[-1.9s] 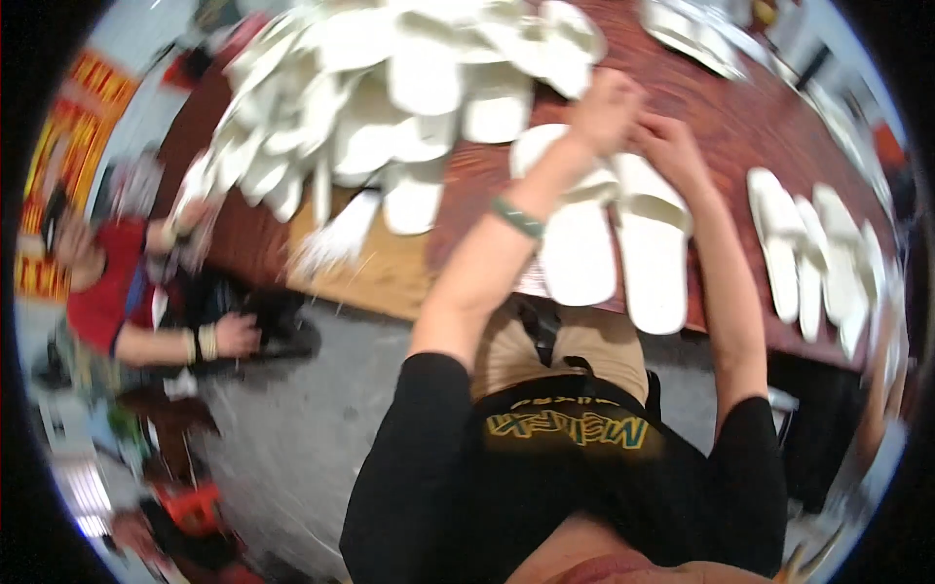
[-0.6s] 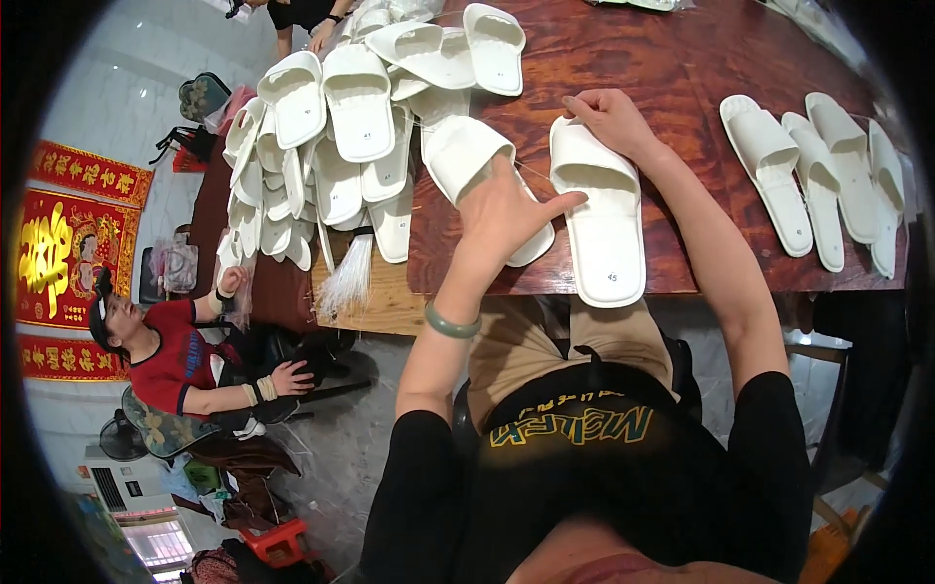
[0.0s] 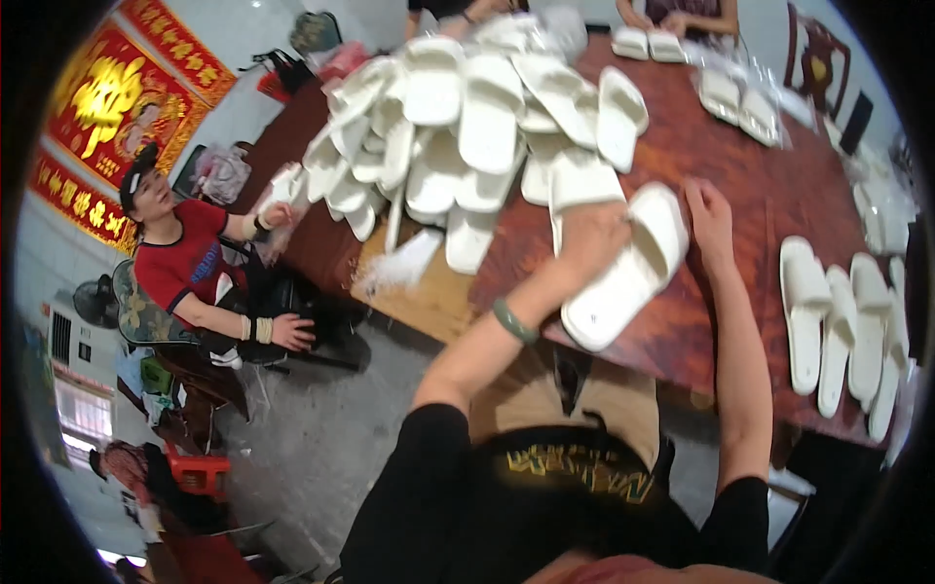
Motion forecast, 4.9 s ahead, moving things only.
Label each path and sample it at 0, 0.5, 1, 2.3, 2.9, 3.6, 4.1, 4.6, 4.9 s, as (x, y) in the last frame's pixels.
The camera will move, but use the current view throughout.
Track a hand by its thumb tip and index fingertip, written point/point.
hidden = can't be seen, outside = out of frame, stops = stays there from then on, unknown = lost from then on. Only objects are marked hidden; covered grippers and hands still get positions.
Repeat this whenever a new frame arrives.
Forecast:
white slide slipper: (586, 197) (591, 189) (447, 30) hidden hidden hidden hidden hidden hidden
white slide slipper: (628, 269) (626, 269) (481, 143) hidden hidden hidden hidden hidden hidden
white slide slipper: (804, 310) (804, 310) (804, 310) (800, 307) (683, 268) (641, 275) stops
white slide slipper: (836, 339) (836, 339) (836, 339) (842, 320) (748, 272) (706, 255) stops
left hand: (624, 225)/(620, 223) (617, 219)/(623, 208) (427, 113)/(443, 61) (333, 71)/(328, 64) (626, 218)/(630, 224) (633, 142)/(650, 147) (642, 191)/(651, 188) (647, 247)/(649, 249) (625, 246)/(634, 255)
right hand: (686, 183)/(678, 183) (688, 183)/(671, 191) (675, 195)/(669, 198) (812, 319)/(829, 326) (714, 271)/(708, 279) (641, 171)/(600, 186) (638, 220)/(628, 217) (653, 220)/(642, 215) (685, 201)/(680, 207)

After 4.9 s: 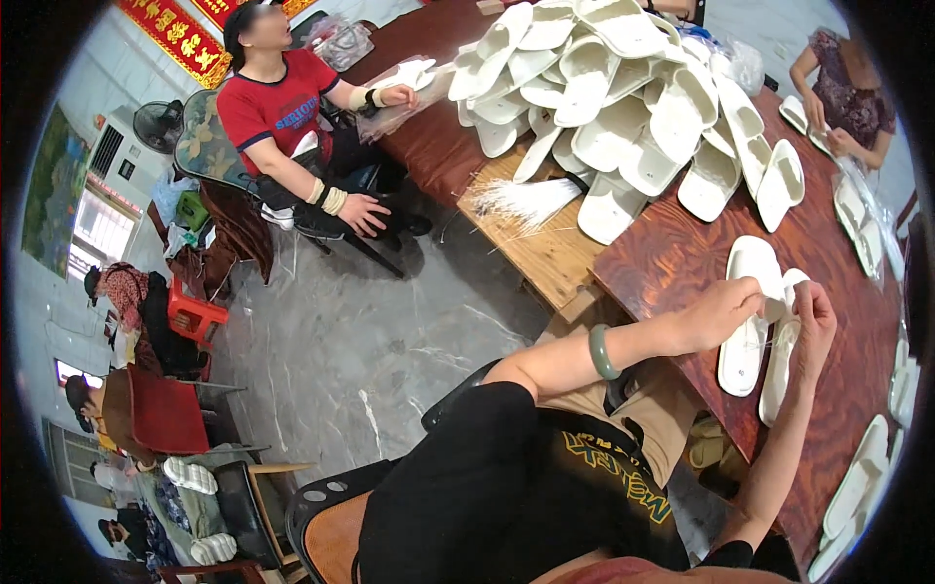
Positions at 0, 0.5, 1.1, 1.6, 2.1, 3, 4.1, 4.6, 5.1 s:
white slide slipper: (748, 314) (748, 314) (748, 314) (718, 287) (713, 284) (720, 282) (769, 356) stops
white slide slipper: (783, 347) (753, 346) (733, 367) (794, 371) stops
thin white plastic tie: (771, 307) (711, 347) (730, 329) (710, 270) (711, 275) (717, 268) (777, 271) (803, 295) (814, 293)
left hand: (755, 295)/(753, 306) (721, 331)/(715, 334) (722, 325)/(717, 324) (702, 270)/(702, 265) (704, 276)/(693, 276) (711, 267)/(701, 269) (716, 360)/(726, 362) (801, 304)/(795, 298) (805, 294)/(798, 304)
right hand: (804, 284)/(796, 286) (803, 301)/(798, 302) (755, 348)/(781, 316) (753, 266)/(748, 236) (752, 280)/(746, 267) (750, 280)/(743, 268) (785, 278)/(788, 272) (801, 287)/(804, 279) (833, 311)/(823, 292)

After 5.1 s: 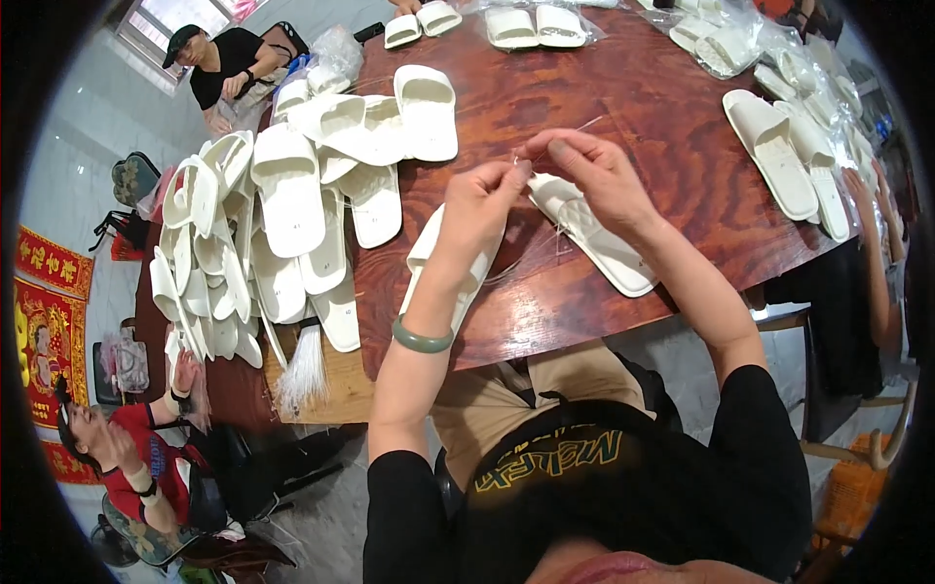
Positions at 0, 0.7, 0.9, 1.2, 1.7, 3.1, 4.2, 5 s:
white slide slipper: (592, 234) (592, 234) (589, 215) (587, 219) (580, 201) (560, 245) stops
thin white plastic tie: (526, 158) (573, 182) (579, 185) (584, 199) (580, 190) (475, 152) (497, 153) (498, 155)
left hand: (521, 169)/(531, 179) (516, 143)/(520, 147) (545, 143)/(545, 148) (542, 161)/(541, 168) (538, 171)/(540, 170) (469, 150)/(476, 147) (489, 157)/(498, 154) (486, 154)/(495, 155)
right hand: (558, 146)/(532, 145) (635, 209)/(634, 208) (608, 205)/(612, 205) (624, 218)/(635, 222) (590, 184)/(590, 181) (488, 153)/(483, 163) (509, 155)/(508, 151) (508, 159)/(506, 155)

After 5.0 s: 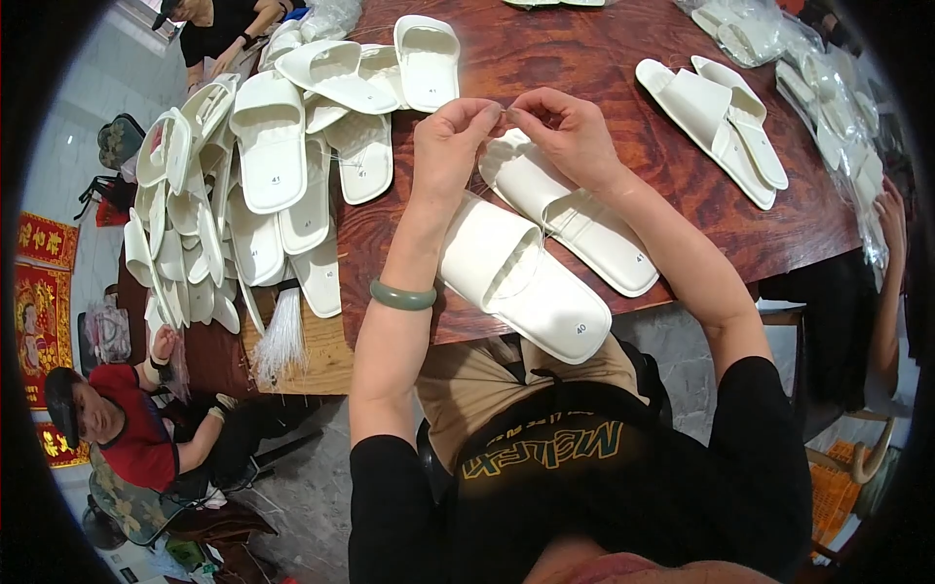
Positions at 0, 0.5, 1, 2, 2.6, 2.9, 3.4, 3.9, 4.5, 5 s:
white slide slipper: (567, 212) (567, 212) (567, 212) (567, 212) (567, 212) (567, 212) (567, 212) (567, 212) (574, 215) (548, 220)
left hand: (493, 107)/(502, 109) (491, 106)/(498, 107) (491, 106)/(500, 106) (495, 111)/(500, 111) (495, 108)/(500, 110) (496, 108)/(500, 108) (497, 111)/(502, 110) (489, 108)/(494, 112) (115, 194)/(115, 198) (518, 238)/(485, 160)
right hand: (516, 115)/(514, 111) (516, 117)/(513, 111) (515, 115)/(513, 109) (517, 111)/(517, 114) (517, 107)/(513, 108) (516, 110)/(513, 110) (515, 108)/(513, 111) (515, 109)/(513, 113) (540, 190)/(503, 151) (536, 202)/(494, 141)

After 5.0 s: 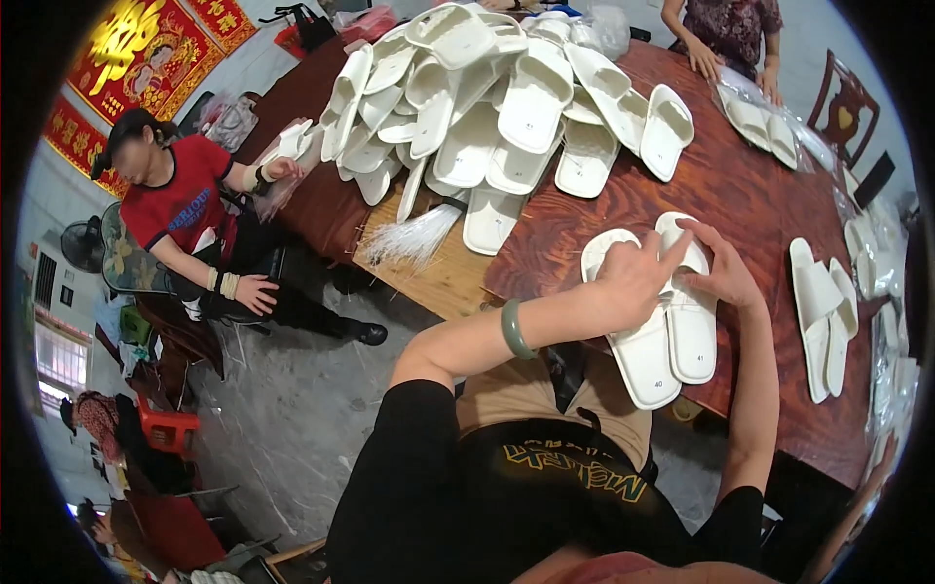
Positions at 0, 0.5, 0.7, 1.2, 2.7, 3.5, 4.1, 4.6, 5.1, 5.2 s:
white slide slipper: (631, 324) (623, 308) (625, 303) (589, 233) hidden hidden hidden hidden hidden hidden
white slide slipper: (687, 299) (687, 299) (687, 300) (672, 252) hidden hidden hidden hidden hidden hidden
white slide slipper: (811, 314) (811, 314) (811, 314) (811, 314) (811, 314) (809, 309) (753, 300) (705, 281) (648, 264) (646, 263)
white slide slipper: (840, 321) (840, 321) (840, 321) (840, 321) (840, 321) (841, 311) (804, 307) (764, 298) (728, 295) (728, 295)
left hand: (657, 298)/(676, 230) (669, 283)/(692, 270) (650, 283)/(675, 273) (610, 199)/(630, 187) (304, 3)/outside (636, 269)/(633, 293) (703, 309)/(698, 247) (682, 288)/(686, 211) (630, 245)/(654, 198) (628, 245)/(649, 196)
right hand: (681, 284)/(681, 223) (696, 285)/(684, 229) (707, 258)/(691, 224) (705, 229)/(697, 221) (706, 241)/(700, 236) (817, 336)/(824, 338) (781, 304)/(781, 302) (723, 277)/(728, 280) (708, 243)/(713, 253) (725, 224)/(729, 227)

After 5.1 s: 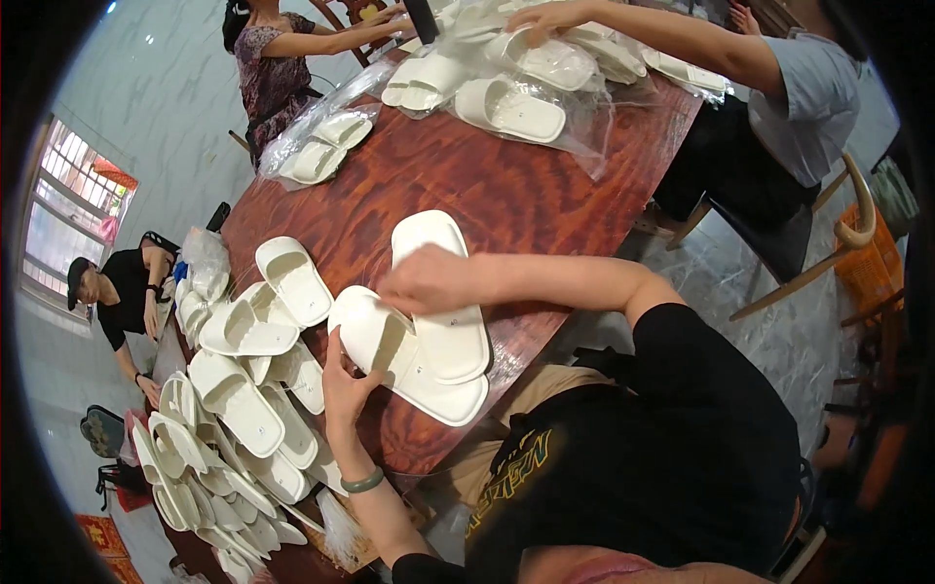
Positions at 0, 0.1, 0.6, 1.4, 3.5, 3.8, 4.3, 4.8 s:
white slide slipper: (402, 355) (401, 354) (398, 357) (404, 357) (389, 359) (391, 358) (367, 397) (367, 397)
left hand: (379, 372)/(346, 326) (379, 373)/(343, 329) (380, 367)/(338, 333) (367, 338)/(385, 337) (431, 336)/(433, 329) (432, 336)/(435, 328) (421, 338)/(425, 333) (313, 494)/(335, 482)
right hand: (389, 308)/(403, 298) (376, 284)/(383, 272) (383, 263)/(398, 263) (385, 247)/(388, 245) unknown

